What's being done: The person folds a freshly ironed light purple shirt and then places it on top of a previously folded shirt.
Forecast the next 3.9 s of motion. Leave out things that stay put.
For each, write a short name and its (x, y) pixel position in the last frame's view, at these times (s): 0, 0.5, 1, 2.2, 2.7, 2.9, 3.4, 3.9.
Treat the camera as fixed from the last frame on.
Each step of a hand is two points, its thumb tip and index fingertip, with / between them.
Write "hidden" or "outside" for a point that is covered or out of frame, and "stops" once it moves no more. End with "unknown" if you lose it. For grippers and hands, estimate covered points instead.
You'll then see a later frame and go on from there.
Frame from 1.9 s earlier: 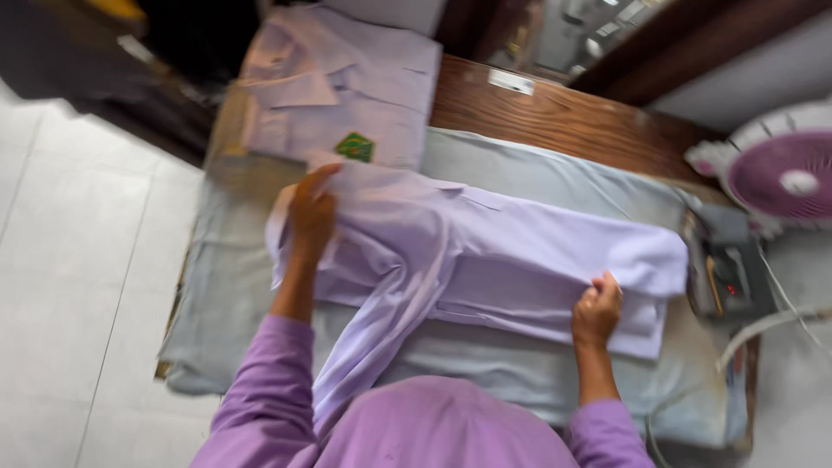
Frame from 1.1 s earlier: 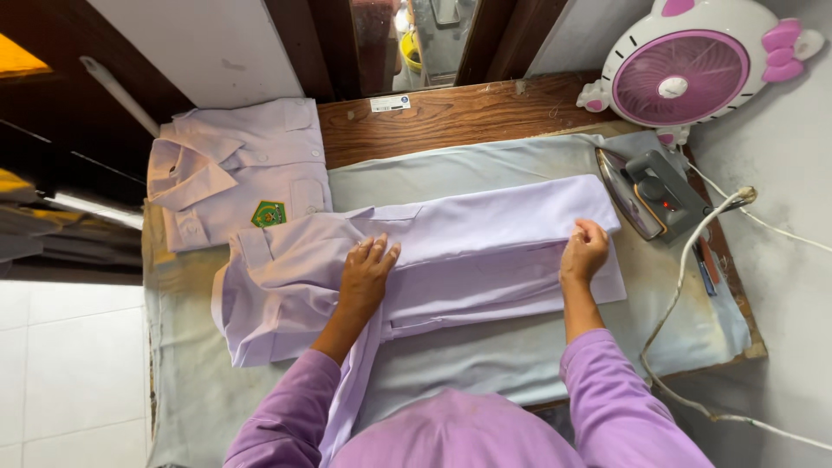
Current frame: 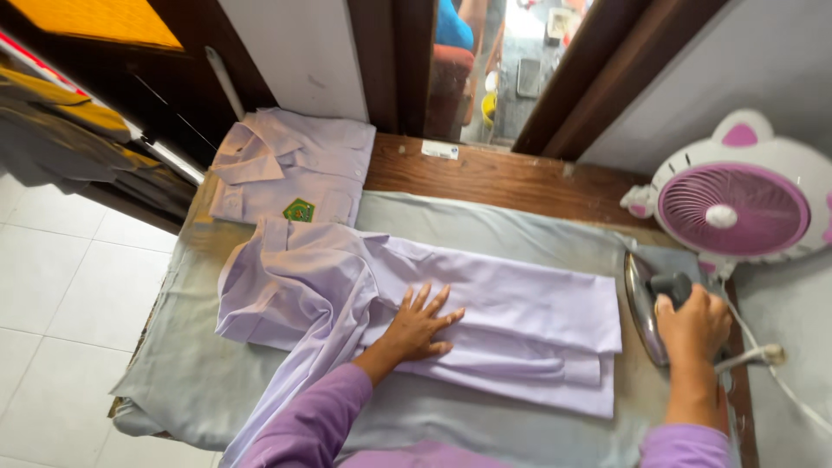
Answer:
light purple long-sleeved shirt: (416, 309) (392, 316) (361, 319) (394, 313) (412, 333) (374, 307) (385, 312) (409, 315)
gray electric iron: (663, 306) (675, 321) (488, 252) (378, 252) (416, 277) (477, 296) (645, 348) (607, 347)
left hand: (451, 354)/(464, 318) (307, 329)/(310, 317) (236, 250)/(246, 250) (310, 209)/(312, 212) (252, 273)/(250, 269) (203, 348)/(200, 348) (234, 351)/(238, 351) (255, 348)/(254, 358)
right hand: (663, 304)/(696, 293) (678, 316)/(685, 306) (473, 224)/(497, 218) (366, 242)/(395, 235) (407, 268)/(440, 263) (472, 276)/(505, 278) (646, 318)/(689, 319) (565, 406)/(549, 409)

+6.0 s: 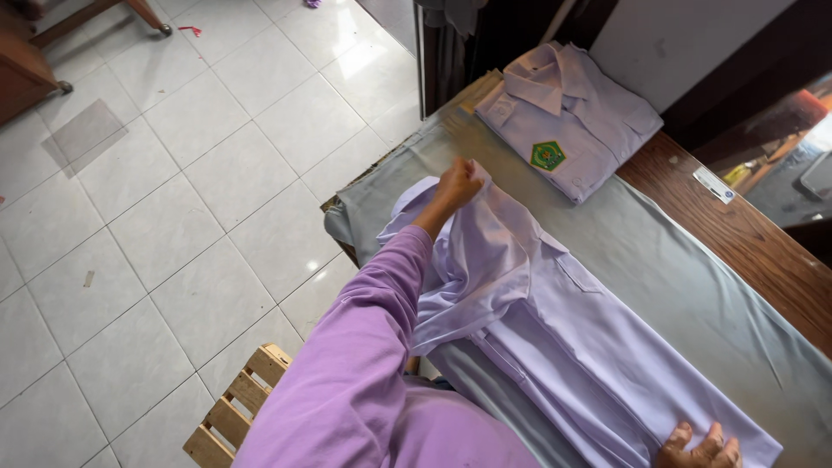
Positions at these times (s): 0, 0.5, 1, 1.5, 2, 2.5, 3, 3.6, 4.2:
light purple long-sleeved shirt: (553, 325) (559, 315) (556, 311) (544, 309) (548, 309) (537, 318) (563, 328) (555, 322) (547, 314)
gray electric iron: outside outside outside outside outside outside outside outside (576, 262)
left hand: (488, 185)/(473, 173) (485, 170)/(496, 159) (524, 187)/(522, 178) (550, 255)/(545, 223) (560, 276)/(565, 244) (559, 293)/(569, 251) (559, 296)/(567, 258) (525, 255)/(527, 222) (479, 160)/(460, 172)

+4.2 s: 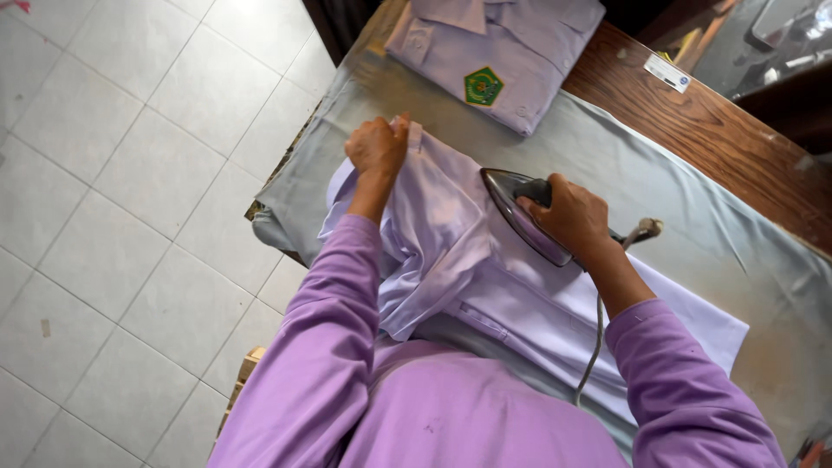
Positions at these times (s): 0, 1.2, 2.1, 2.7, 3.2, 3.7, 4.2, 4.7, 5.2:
light purple long-sleeved shirt: (514, 279) (489, 251) (495, 275) (500, 274) (525, 280) (542, 289) (542, 283) (540, 285) (525, 290)
gray electric iron: (533, 218) (469, 176) (538, 282) (616, 296) (705, 375) (722, 375) (708, 394) (708, 389) (658, 341)
left hand: (404, 122)/(388, 140) (383, 114)/(388, 106) (430, 157)/(427, 127) (572, 259)/(578, 226) (562, 273)/(569, 244) (560, 270)/(571, 247) (558, 270)/(569, 248) (555, 268)/(567, 247) (518, 250)/(524, 239)
right hand: (522, 212)/(551, 204) (445, 161)/(474, 156) (533, 290)/(554, 283) (618, 270)/(650, 282) (719, 353)/(749, 374) (736, 359)/(761, 380) (725, 380)/(744, 403) (724, 367)/(739, 388) (648, 346)/(670, 339)

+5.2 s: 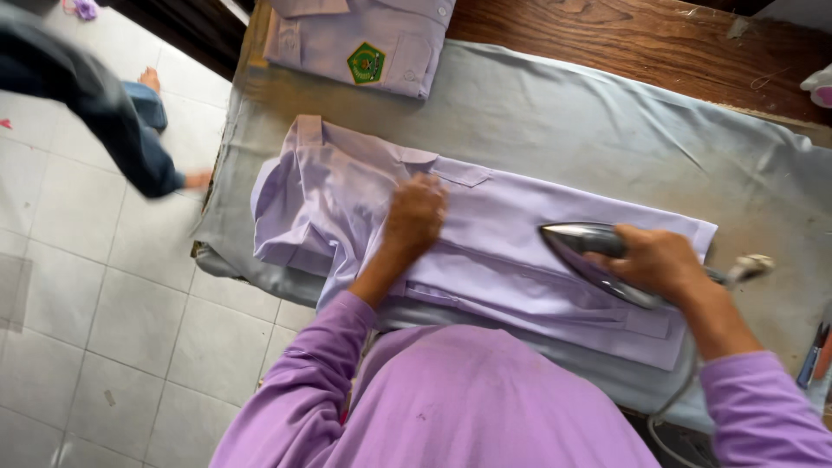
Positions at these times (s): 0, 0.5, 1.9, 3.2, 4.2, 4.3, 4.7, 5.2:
light purple long-sleeved shirt: (462, 247) (450, 236) (467, 248) (461, 253) (421, 248) (427, 251) (452, 236) (460, 231)
gray electric iron: (605, 260) (541, 254) (680, 293) hidden (756, 289) stops
left hand: (444, 210)/(446, 197) (366, 185)/(362, 163) (369, 194)/(368, 170) (314, 236)/(298, 219) (294, 357)/(290, 351) (355, 356)/(340, 340) (358, 224)/(357, 218) (342, 258)/(345, 234)
right hand: (592, 268)/(618, 255) (524, 272)/(542, 250) (695, 262)/(721, 282) unknown

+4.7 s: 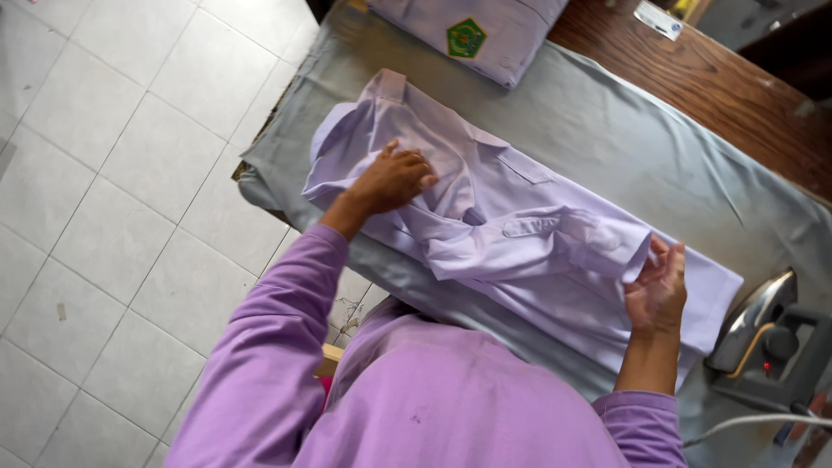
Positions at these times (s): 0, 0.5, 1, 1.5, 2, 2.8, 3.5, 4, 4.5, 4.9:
light purple long-sleeved shirt: (507, 227) (515, 225) (512, 231) (515, 232) (512, 237) (509, 235) (507, 225) (487, 213) (476, 220) (462, 219)
gray electric iron: (770, 348) (770, 348) (770, 348) (770, 348) (770, 348) (770, 348) (799, 349) (572, 228) (500, 217) (468, 182)
left hand: (438, 188)/(433, 183) (412, 217)/(416, 196) (407, 197)/(412, 188) (420, 131)/(421, 135) (428, 115)/(423, 119) (493, 205)/(496, 164) (407, 120)/(407, 99) (421, 133)/(419, 115) (432, 111)/(417, 103) (398, 69)/(383, 66)
right hand: (684, 250)/(651, 242) (638, 219)/(658, 223) (657, 346)/(662, 340) (705, 325)/(707, 326) (735, 294)/(726, 300) (662, 281)/(719, 287) (813, 327)/(831, 332) (568, 199)/(591, 202) (480, 196)/(510, 198) (443, 155)/(473, 156)

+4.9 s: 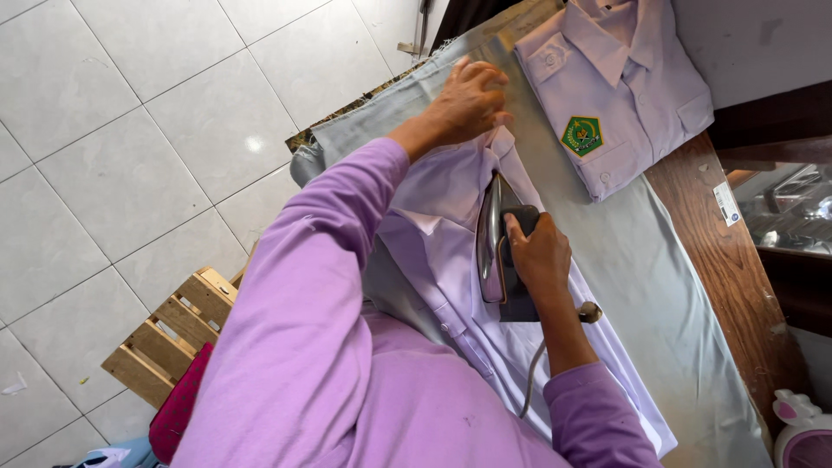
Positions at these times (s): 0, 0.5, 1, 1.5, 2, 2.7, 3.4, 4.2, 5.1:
light purple long-sleeved shirt: (487, 286) (488, 287) (508, 301) (512, 299) (520, 302) (528, 315) (518, 322) (531, 330) (531, 322)
gray electric iron: (510, 254) (503, 267) (505, 301) (534, 322) (557, 319) (573, 398) (507, 309) (500, 292) (503, 266)
left hand: (519, 127)/(505, 115) (440, 154)/(443, 147) (519, 199)/(526, 183) (498, 205)/(520, 181) (546, 271)/(559, 241) (535, 273)/(545, 238) (447, 227)/(447, 193) (420, 233)/(409, 181) (417, 230)/(409, 183)
right hand: (511, 227)/(534, 240) (501, 237)/(524, 248) (500, 285)/(527, 294) (541, 307)/(564, 325) (572, 299)/(589, 316) (596, 387)/(605, 411) (512, 295)/(534, 305) (505, 263)/(528, 270) (508, 238)/(529, 250)

